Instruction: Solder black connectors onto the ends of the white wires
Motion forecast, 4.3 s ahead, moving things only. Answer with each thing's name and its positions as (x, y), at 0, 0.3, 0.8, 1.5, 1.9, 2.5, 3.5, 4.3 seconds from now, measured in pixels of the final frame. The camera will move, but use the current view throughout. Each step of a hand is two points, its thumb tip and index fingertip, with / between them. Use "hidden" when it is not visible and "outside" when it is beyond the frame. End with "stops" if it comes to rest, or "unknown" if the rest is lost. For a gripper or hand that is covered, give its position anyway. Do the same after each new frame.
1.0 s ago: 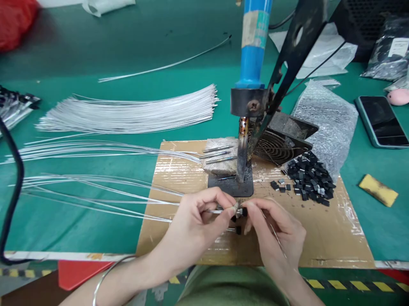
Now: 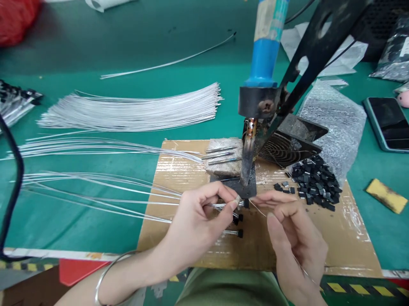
thin solder wire: (284, 241) (281, 239) (277, 232) (277, 231) (278, 231) (278, 233) (277, 234) (276, 235)
pair of white wires: (133, 189) (134, 187) (134, 181) (134, 180) (133, 180) (129, 181) stops
small black connector: (246, 203) (246, 200) (245, 192) stops
left hand: (238, 201)/(238, 212) (237, 199)/(238, 208) (236, 192)/(237, 199) (237, 189)/(238, 196) (237, 189)/(238, 197) stops
right hand: (272, 214)/(271, 230) (266, 213)/(269, 231) (261, 207)/(265, 221) (260, 205)/(264, 219) stops

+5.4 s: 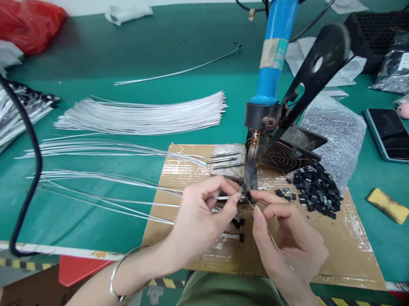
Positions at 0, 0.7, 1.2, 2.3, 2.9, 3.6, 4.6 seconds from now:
thin solder wire: (275, 244) (275, 245) (275, 244) (272, 251) (272, 251) (273, 252) (305, 251)
right hand: (257, 211)/(259, 223) (257, 211)/(259, 224) (256, 213)/(258, 222) (253, 213)/(255, 220) (252, 214)/(255, 219) (253, 211)/(255, 217) (278, 207)/(283, 208)

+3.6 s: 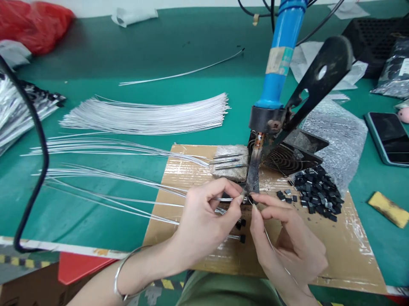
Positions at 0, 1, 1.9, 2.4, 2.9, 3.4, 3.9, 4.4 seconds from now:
thin solder wire: (274, 252) (307, 251) (349, 245) (345, 245) (342, 246) (262, 260) (260, 257) (287, 254)
small black connector: (250, 199) (244, 202) (238, 213) stops
pair of white wires: hidden hidden hidden (120, 150) (109, 160) (130, 182) (126, 183) (124, 188)
left hand: (240, 196)/(244, 205) (234, 199)/(236, 208) (180, 168)/(189, 164) (175, 160)/(187, 159) (170, 170)/(181, 169) (181, 225)/(201, 213) (189, 228)/(205, 219) (223, 219)/(222, 229)
right hand: (254, 212)/(257, 217) (280, 208)/(285, 209) (345, 218)/(316, 213) (338, 212)/(311, 209) (338, 214)/(309, 210) (220, 232)/(224, 239) (224, 222)/(227, 242) (266, 215)/(251, 219)

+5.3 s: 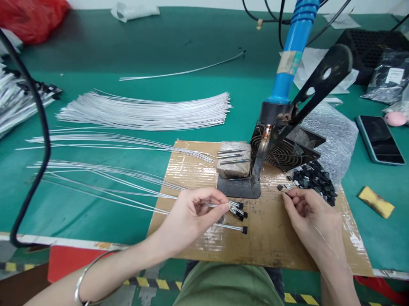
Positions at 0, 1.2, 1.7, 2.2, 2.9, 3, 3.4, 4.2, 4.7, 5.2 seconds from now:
thin solder wire: (321, 234) (285, 237) (284, 236) (284, 237) (285, 240) (283, 240) (281, 238) (284, 228) stops
pair of white wires: (136, 182) (151, 189) (154, 187) (155, 187) (157, 184) (157, 183) (159, 181) (161, 174) stops
small black connector: (284, 191) (247, 209) (248, 208) (249, 208) (251, 200) (252, 199) (252, 194) (254, 185) stops
left hand: (231, 205)/(228, 212) (241, 208)/(236, 218) (244, 208)/(241, 219) (245, 208)/(242, 217) (246, 199)/(242, 207) (246, 199)/(243, 207) (244, 194)/(244, 202) (246, 185)/(247, 190) stops
right hand: (285, 194)/(287, 197) (251, 206)/(246, 209) (251, 205)/(246, 210) (254, 205)/(247, 208) (271, 213)/(270, 226) (268, 214)/(269, 227) (266, 211)/(267, 226) (265, 203)/(268, 213) stops

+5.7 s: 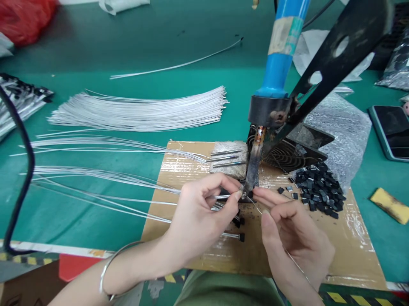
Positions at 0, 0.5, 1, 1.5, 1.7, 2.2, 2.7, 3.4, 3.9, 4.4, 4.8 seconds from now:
thin solder wire: (283, 247) (282, 250) (282, 252) (282, 252) (282, 252) (281, 254) (281, 254) (278, 256) stops
right hand: (262, 214)/(265, 227) (260, 214)/(263, 227) (258, 214)/(263, 226) (259, 214)/(262, 226) (258, 214)/(262, 226) (257, 214)/(261, 226) (259, 213)/(261, 228) (256, 214)/(258, 223) stops

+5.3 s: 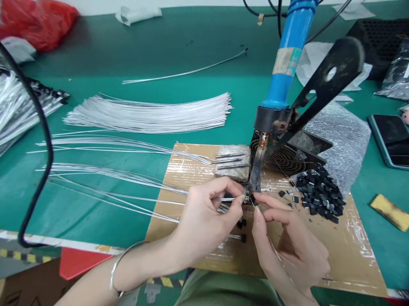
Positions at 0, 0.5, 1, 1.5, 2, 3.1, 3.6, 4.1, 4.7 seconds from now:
thin solder wire: (277, 255) (278, 255) (279, 255) (281, 257) (282, 255) hidden (356, 252) (266, 265) (270, 260)
small black connector: (252, 199) (252, 199) (251, 200) (249, 204) (250, 203) (243, 208) stops
pair of white wires: hidden hidden hidden hidden hidden (123, 148) (120, 154) (133, 179) (126, 181)
left hand: (241, 198)/(244, 204) (241, 198)/(243, 205) (241, 198)/(243, 205) (241, 199)/(240, 207) (242, 199)/(240, 206) (172, 153)/(184, 154) (163, 164)/(175, 162) (178, 220)/(199, 209) (199, 223)/(215, 210)

